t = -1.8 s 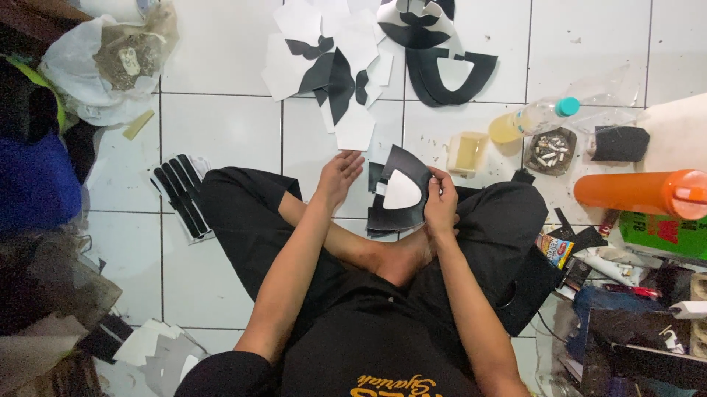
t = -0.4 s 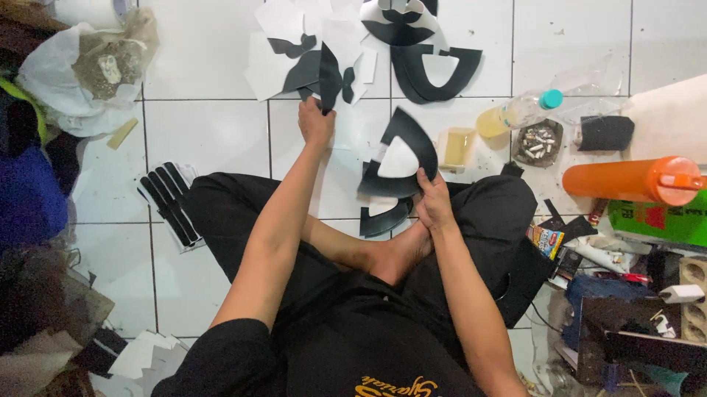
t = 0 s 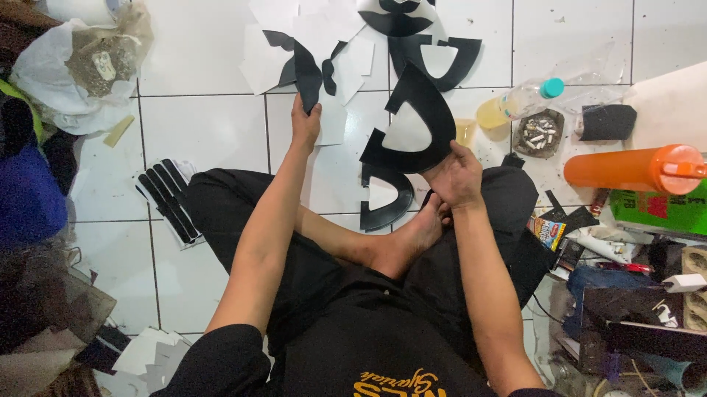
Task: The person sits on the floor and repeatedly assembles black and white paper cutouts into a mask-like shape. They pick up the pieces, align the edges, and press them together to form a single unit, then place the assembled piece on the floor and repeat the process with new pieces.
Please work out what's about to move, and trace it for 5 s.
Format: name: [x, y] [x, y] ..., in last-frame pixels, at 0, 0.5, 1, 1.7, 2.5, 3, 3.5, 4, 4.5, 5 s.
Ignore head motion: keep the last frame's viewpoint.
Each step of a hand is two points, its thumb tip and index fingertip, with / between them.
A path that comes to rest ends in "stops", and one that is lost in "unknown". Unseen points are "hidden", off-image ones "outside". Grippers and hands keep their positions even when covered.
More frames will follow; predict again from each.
black U-shaped cutout with white center: [378, 152] [378, 152] [382, 167] [386, 178] [448, 129] [468, 118] [472, 122] [435, 151] [417, 189] [479, 158]
long white cutout with black wavy trim: [312, 79] [312, 81] [312, 80] [311, 81] [319, 98] [343, 123] [348, 141] [360, 167] [377, 192] [355, 211]
left hand: [317, 103]/[306, 89] [316, 104]/[303, 89] [316, 105]/[304, 90] [314, 106]/[308, 91] [336, 104]/[341, 93] [362, 140]/[349, 128] [367, 169]/[373, 185] [374, 189]/[394, 187] [367, 218]/[352, 150] [360, 171]/[359, 178]
right hand: [454, 139]/[435, 124] [457, 141]/[438, 132] [424, 144]/[419, 141] [398, 173]/[403, 167] [454, 131]/[464, 132] [474, 143]/[468, 149] [458, 154]/[460, 146] [402, 191]/[402, 176] [421, 222]/[399, 217] [479, 193]/[472, 160]

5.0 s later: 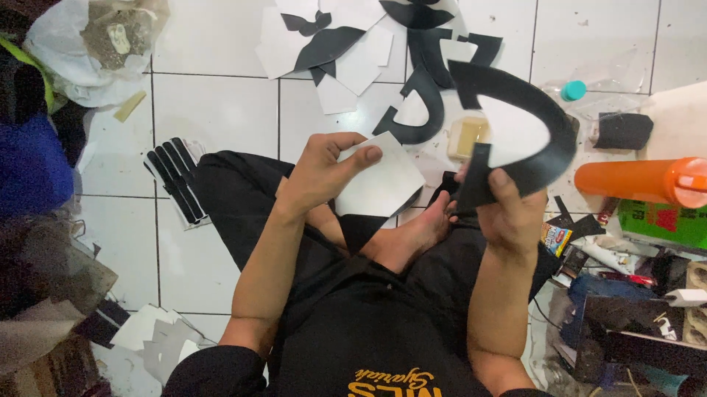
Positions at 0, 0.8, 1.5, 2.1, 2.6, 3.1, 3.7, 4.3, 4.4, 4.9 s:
black U-shaped cutout with white center: [511, 132] [511, 144] [489, 141] [496, 182] [473, 115] [507, 104] [466, 131] [497, 152] [482, 162] [468, 180]
long white cutout with black wavy trim: [376, 185] [390, 186] [386, 179] [396, 186] [403, 150] [422, 149] [397, 130] [393, 203] [390, 208] [388, 229]
left hand: [380, 148]/[377, 156] [394, 166]/[399, 154] [376, 156]/[381, 147] [391, 175]/[395, 152] [354, 112]/[388, 118] [369, 175]/[378, 179] [360, 125]/[380, 130] [400, 190]/[409, 182] [398, 193]/[409, 185] [399, 212]/[410, 206]
right hand: [498, 179]/[494, 145] [470, 188]/[471, 168] [491, 190]/[490, 168] [485, 244]/[479, 217] [444, 152]/[445, 137] [507, 135]/[501, 114] [443, 184]/[446, 155] [470, 212]/[466, 179] [458, 211]/[470, 175] [443, 214]/[455, 185]

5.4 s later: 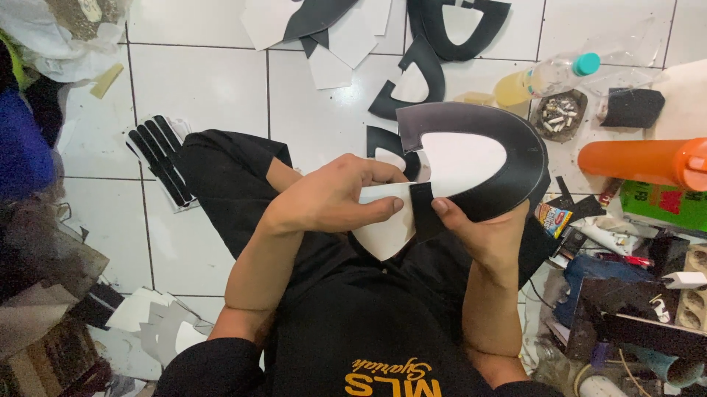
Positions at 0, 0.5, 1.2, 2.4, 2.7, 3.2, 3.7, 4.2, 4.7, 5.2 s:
black U-shaped cutout with white center: [468, 163] [469, 160] [468, 154] [452, 132] [418, 127] [414, 109] [400, 111] [391, 110] [404, 163] [365, 239]
long white cutout with black wavy trim: [386, 221] [384, 224] [385, 216] [385, 193] [381, 177] [385, 166] [379, 166] [371, 157] [352, 191] [323, 180]
left hand: [397, 200]/[413, 191] [399, 202]/[417, 194] [407, 194]/[412, 188] [412, 181]/[406, 170] [405, 161]/[399, 147] [392, 143]/[397, 140] [389, 147]/[388, 140] [372, 130]/[375, 132] [373, 175]/[373, 178] [331, 133]/[290, 121]
right hand: [438, 196]/[457, 164] [433, 198]/[459, 160] [428, 190]/[451, 154] [421, 186]/[431, 151] [405, 186]/[406, 166] [413, 172]/[414, 158] [389, 146]/[393, 147] [389, 164]/[398, 165] [496, 171]/[418, 141] [350, 241]/[347, 231]

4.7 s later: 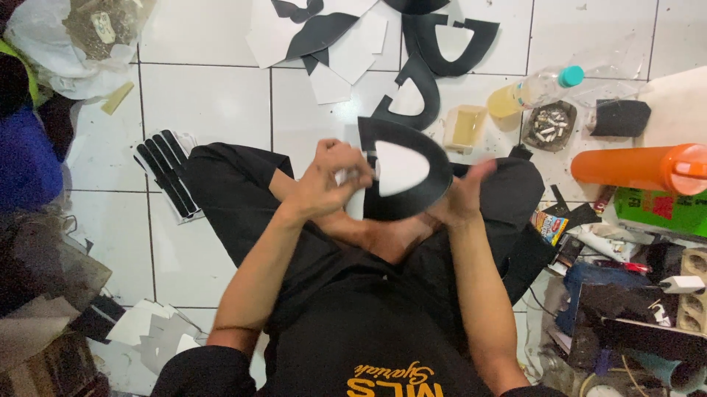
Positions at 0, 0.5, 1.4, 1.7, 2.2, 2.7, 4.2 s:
black U-shaped cutout with white center: [402, 169] [366, 244] [401, 183] [410, 172] [403, 206] [405, 226] [404, 230]
long white cutout with black wavy trim: [353, 196] [325, 188] [380, 144] [381, 130] [389, 115] [395, 141] [407, 150]
left hand: [373, 180]/[373, 182] [333, 144]/[293, 134] [340, 137]/[338, 99] [384, 138]/[393, 123] [380, 139]/[382, 107] [382, 167]/[394, 137] [381, 199]/[402, 158]
right hand: [489, 175]/[415, 149] [352, 244]/[348, 235] [405, 155]/[409, 167] [418, 144]/[422, 156] [417, 177]/[419, 179] [416, 197]/[418, 199] [419, 200]/[423, 206]

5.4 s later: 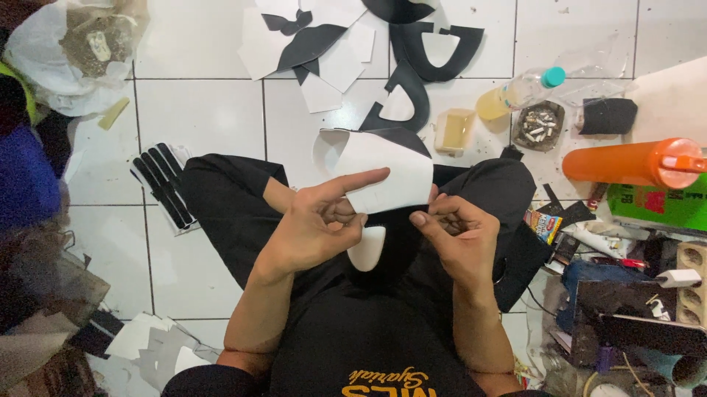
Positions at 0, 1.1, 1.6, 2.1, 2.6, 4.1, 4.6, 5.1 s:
black U-shaped cutout with white center: [376, 245] [371, 244] [352, 248] [358, 221] [367, 218] [385, 166] [388, 144] [378, 153]
long white cutout with black wavy trim: [381, 168] [379, 169] [383, 174] [395, 160] [396, 167] [416, 261] [382, 221] [371, 223]
left hand: [360, 220]/[382, 175] [354, 223]/[373, 175] [371, 214]/[386, 163] [373, 189]/[364, 191] [371, 184]/[368, 188] [363, 182]/[363, 183] [364, 187]/[361, 162] [364, 184]/[355, 169]
right hand: [415, 214]/[426, 216] [410, 213]/[418, 202] [389, 222]/[396, 206] [390, 199]/[397, 179] [373, 189]/[390, 171] [406, 209]/[414, 203] [405, 190]/[407, 172] [388, 188]/[394, 179]

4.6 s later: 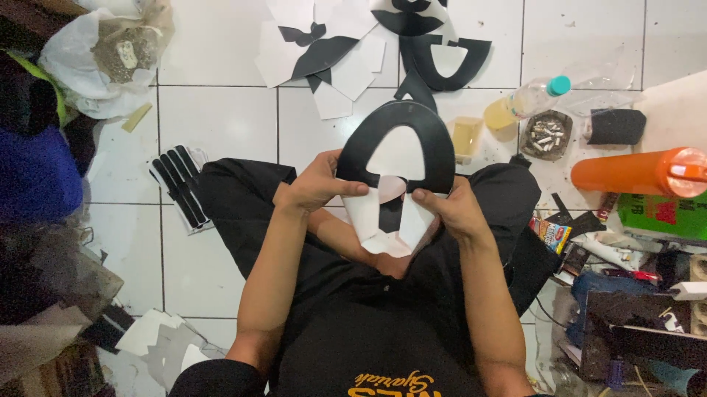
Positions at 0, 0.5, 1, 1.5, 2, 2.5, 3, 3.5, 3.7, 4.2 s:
black U-shaped cutout with white center: [398, 150] [387, 158] [390, 151] [399, 145] [402, 136] [392, 141] [360, 133] outside outside outside
long white cutout with black wavy trim: [390, 224] [379, 225] [387, 218] [389, 214] [391, 200] [385, 207] [373, 161] outside outside [396, 7]
left hand: [373, 189]/[371, 166] [373, 187]/[365, 174] [376, 197]/[370, 177] [370, 176]/[368, 173] [349, 160]/[353, 167] [379, 173]/[381, 159] [358, 139]/[375, 141] [288, 169]/[307, 165] [298, 166]/[314, 161] [308, 159]/[324, 157]
right hand: [413, 195]/[415, 178] [397, 192]/[402, 184] [405, 188]/[405, 168] [420, 176]/[418, 166] [429, 161]/[417, 156] [410, 176]/[408, 158] [386, 175]/[396, 158] outside outside [400, 27]/outside

